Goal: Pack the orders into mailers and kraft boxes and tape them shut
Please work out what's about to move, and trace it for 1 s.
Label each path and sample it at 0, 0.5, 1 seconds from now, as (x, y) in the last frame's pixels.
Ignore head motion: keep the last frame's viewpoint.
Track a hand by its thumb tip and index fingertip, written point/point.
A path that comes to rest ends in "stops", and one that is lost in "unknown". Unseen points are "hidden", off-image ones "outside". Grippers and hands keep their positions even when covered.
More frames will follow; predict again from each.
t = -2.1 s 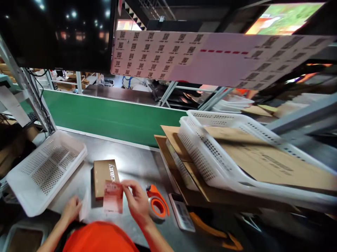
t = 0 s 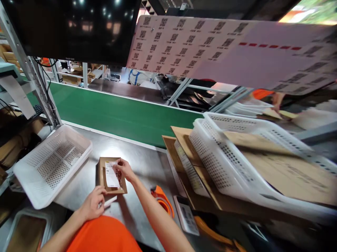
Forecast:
right hand: (114, 165)/(116, 165) (114, 167)/(115, 167) (115, 173)/(113, 165)

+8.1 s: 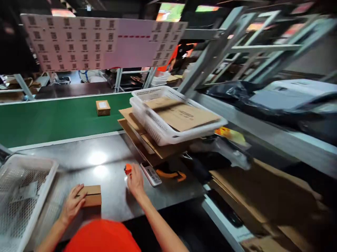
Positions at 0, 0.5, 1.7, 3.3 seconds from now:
small kraft box: (91, 196) (91, 198) (83, 200) hidden
orange tape dispenser: (130, 175) (96, 189) (76, 202) (90, 200)
left hand: (82, 199)/(87, 192) (84, 201)/(89, 196) (75, 193)/(79, 197) unknown
right hand: (127, 178)/(126, 169) (112, 192)/(101, 181) (96, 204)/(87, 193) (108, 201)/(98, 196)

